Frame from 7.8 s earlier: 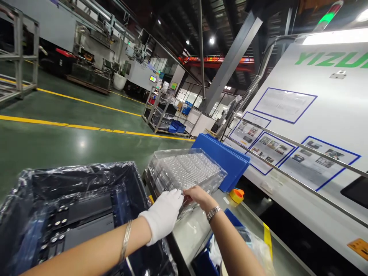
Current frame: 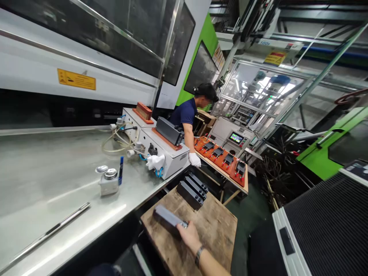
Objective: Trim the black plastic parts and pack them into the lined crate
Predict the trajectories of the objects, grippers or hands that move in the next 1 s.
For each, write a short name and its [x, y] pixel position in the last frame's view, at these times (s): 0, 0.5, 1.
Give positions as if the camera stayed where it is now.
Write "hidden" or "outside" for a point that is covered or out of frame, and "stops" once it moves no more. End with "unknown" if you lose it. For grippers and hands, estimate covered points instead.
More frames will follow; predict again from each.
black plastic part: [170, 220] outside hidden
slim metal scraper: [49, 234] [49, 234] [42, 241]

